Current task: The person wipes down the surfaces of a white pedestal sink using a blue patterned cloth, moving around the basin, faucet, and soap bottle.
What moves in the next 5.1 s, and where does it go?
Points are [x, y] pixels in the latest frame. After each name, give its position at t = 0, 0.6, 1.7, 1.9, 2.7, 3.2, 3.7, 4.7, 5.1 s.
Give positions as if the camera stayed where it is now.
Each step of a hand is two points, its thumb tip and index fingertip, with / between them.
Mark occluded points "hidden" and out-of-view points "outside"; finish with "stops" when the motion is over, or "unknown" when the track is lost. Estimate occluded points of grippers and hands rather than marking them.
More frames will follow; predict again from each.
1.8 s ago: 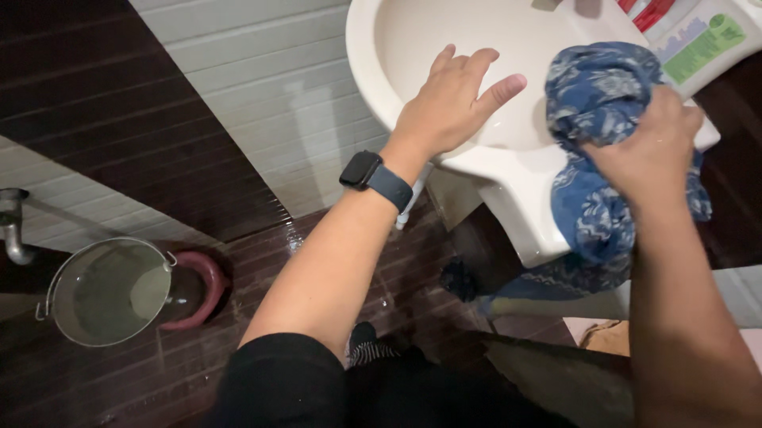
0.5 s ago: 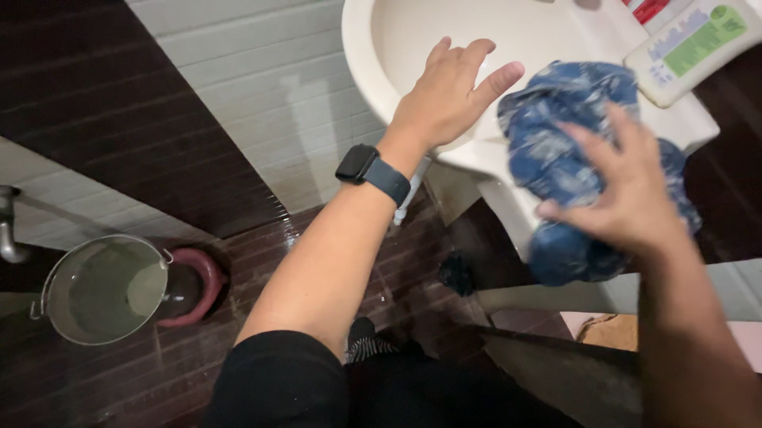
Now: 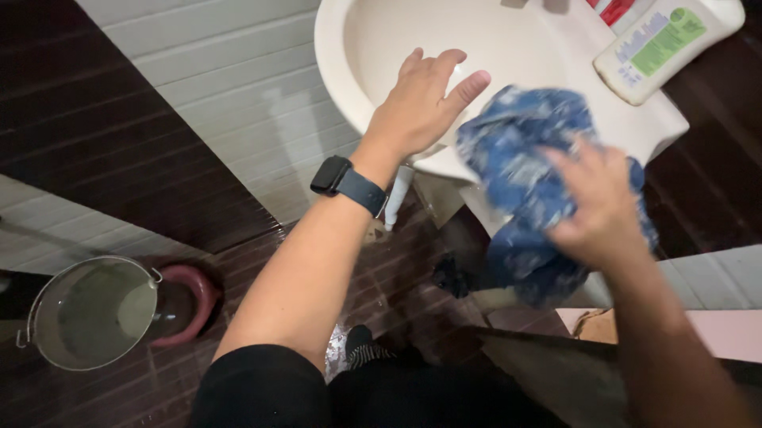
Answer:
blue patterned cloth: [538, 184] [526, 340] [537, 82] [536, 144] [413, 115] [390, 4] [400, 3] [640, 148] [587, 155]
left hand: [482, 83]/[458, 59] [450, 65]/[453, 47] [561, 127]/[546, 82] [543, 174]/[543, 106] [463, 137]/[453, 91] outside outside [599, 241]/[582, 138] [453, 95]/[436, 80]
right hand: [547, 209]/[550, 152] [589, 342]/[522, 308] [670, 183]/[664, 121] [611, 127]/[609, 112] [627, 131]/[609, 135] [611, 155]/[614, 153] [609, 156]/[617, 159] [594, 190]/[665, 144] [599, 183]/[626, 105]

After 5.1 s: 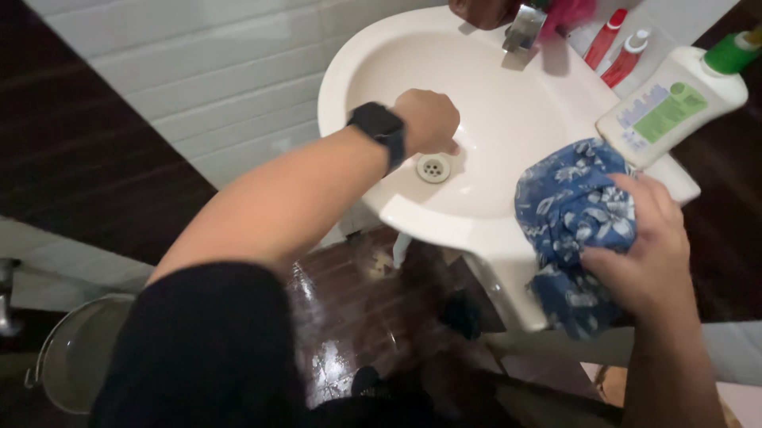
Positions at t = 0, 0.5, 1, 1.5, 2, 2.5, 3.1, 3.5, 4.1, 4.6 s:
blue patterned cloth: [577, 226] [589, 220] [595, 217] [593, 218] [594, 211] [582, 213] [586, 213] [581, 215] [545, 231] [556, 263]
left hand: [449, 152]/[433, 136] [439, 150]/[430, 140] [444, 152]/[428, 134] [435, 135]/[433, 133] [442, 155]/[438, 144] [337, 63]/[338, 64] [390, 157]/[384, 153] [373, 124]/[369, 121] [234, 185]/[223, 160] [460, 313]/[445, 245]
right hand: [589, 254]/[615, 180] [609, 247]/[628, 177] [614, 247]/[629, 175] [607, 239]/[619, 180] [608, 234]/[622, 168] [596, 232]/[622, 176] [599, 233]/[624, 175] [596, 233]/[624, 176] [558, 251]/[569, 186] [589, 282]/[582, 215]

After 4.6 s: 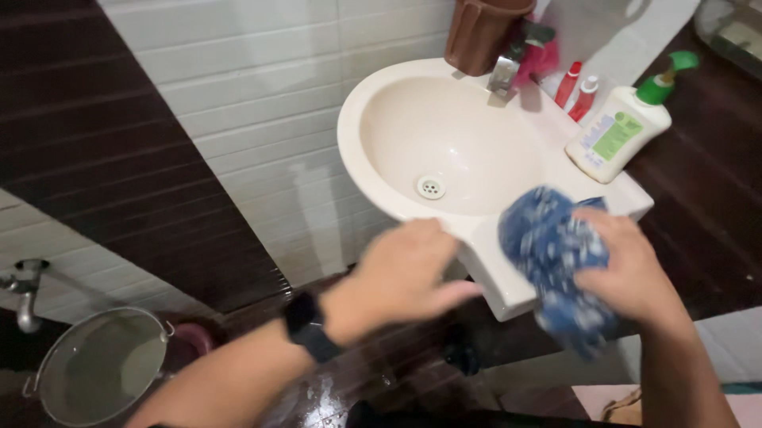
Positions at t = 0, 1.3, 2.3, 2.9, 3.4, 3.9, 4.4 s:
blue patterned cloth: [556, 262] [489, 243] [546, 229] [560, 240] [555, 234] [525, 226] [516, 223]
white soap bottle with green pump: [618, 133] [618, 133] [618, 133] [618, 133] [627, 151] [641, 157] [641, 157]
left hand: [473, 295]/[457, 239] [515, 291]/[529, 240] [571, 268]/[580, 208] [563, 273]/[575, 217] [559, 268]/[570, 221] [521, 262]/[536, 214] [517, 253]/[524, 204]
right hand: [587, 277]/[575, 218] [507, 271]/[521, 205] [557, 228]/[564, 187] [624, 165]/[666, 155] [619, 178]/[658, 176] [509, 160]/[553, 131] [500, 143]/[514, 115]

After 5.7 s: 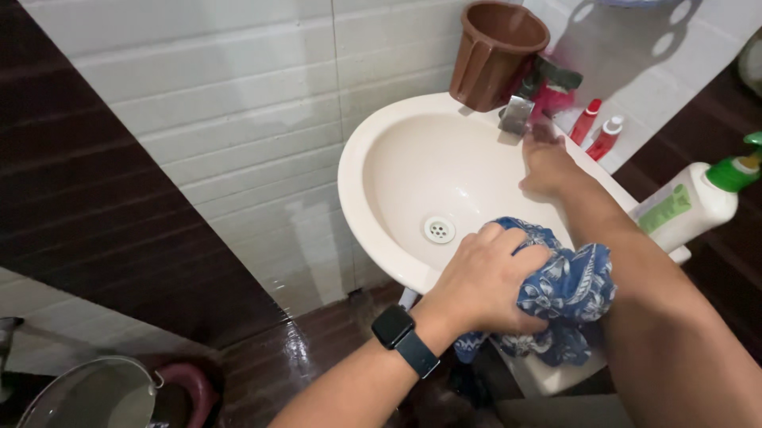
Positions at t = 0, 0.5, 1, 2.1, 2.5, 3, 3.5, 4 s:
blue patterned cloth: [542, 288] [550, 296] [572, 326] [579, 284] [564, 312] [546, 331] [544, 314] [536, 304]
left hand: [538, 326]/[549, 261] [537, 325]/[550, 261] [578, 354]/[566, 264] [607, 300]/[598, 236] [610, 335]/[583, 262] [609, 378]/[573, 306] [601, 343]/[560, 273] [592, 333]/[549, 263]
right hand: [525, 187]/[531, 135] [490, 201]/[483, 193] [576, 256]/[559, 226] [594, 271]/[598, 225] [589, 279]/[574, 255] [600, 329]/[569, 285] [591, 308]/[564, 269] [562, 275]/[538, 248]

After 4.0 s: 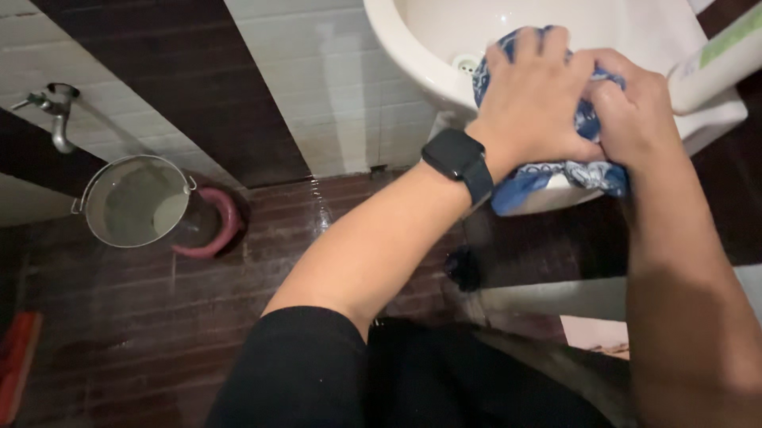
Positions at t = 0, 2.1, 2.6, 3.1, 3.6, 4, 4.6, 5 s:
blue patterned cloth: [554, 119] [547, 134] [570, 112] [569, 120] [571, 131] [541, 130] [455, 64] [484, 33]
right hand: [594, 88]/[579, 61] [592, 104]/[596, 85] [592, 69]/[601, 51] [600, 89]/[606, 65] [617, 126]/[625, 95] [574, 131]/[587, 84] [463, 2]/outside outside

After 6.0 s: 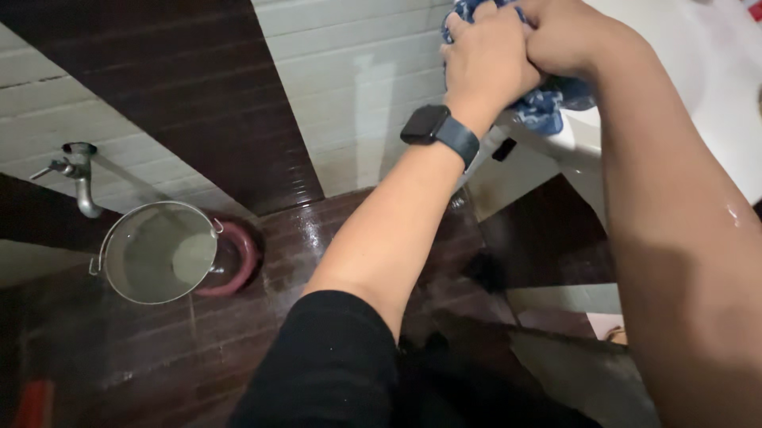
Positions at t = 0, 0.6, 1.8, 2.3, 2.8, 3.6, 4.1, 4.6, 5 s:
blue patterned cloth: [530, 77] [622, 121] [516, 99] [530, 68] [515, 62] [523, 23] [531, 22] [528, 10] outside
left hand: [535, 53]/[519, 22] [661, 165]/[656, 120] [520, 102]/[517, 46] [528, 44]/[514, 30] [517, 30]/[502, 8] outside unknown
right hand: [524, 53]/[508, 34] [661, 132]/[658, 103] [519, 71]/[527, 27] [567, 39]/outside [541, 64]/[552, 11] [537, 17]/outside outside outside [543, 38]/[532, 32]

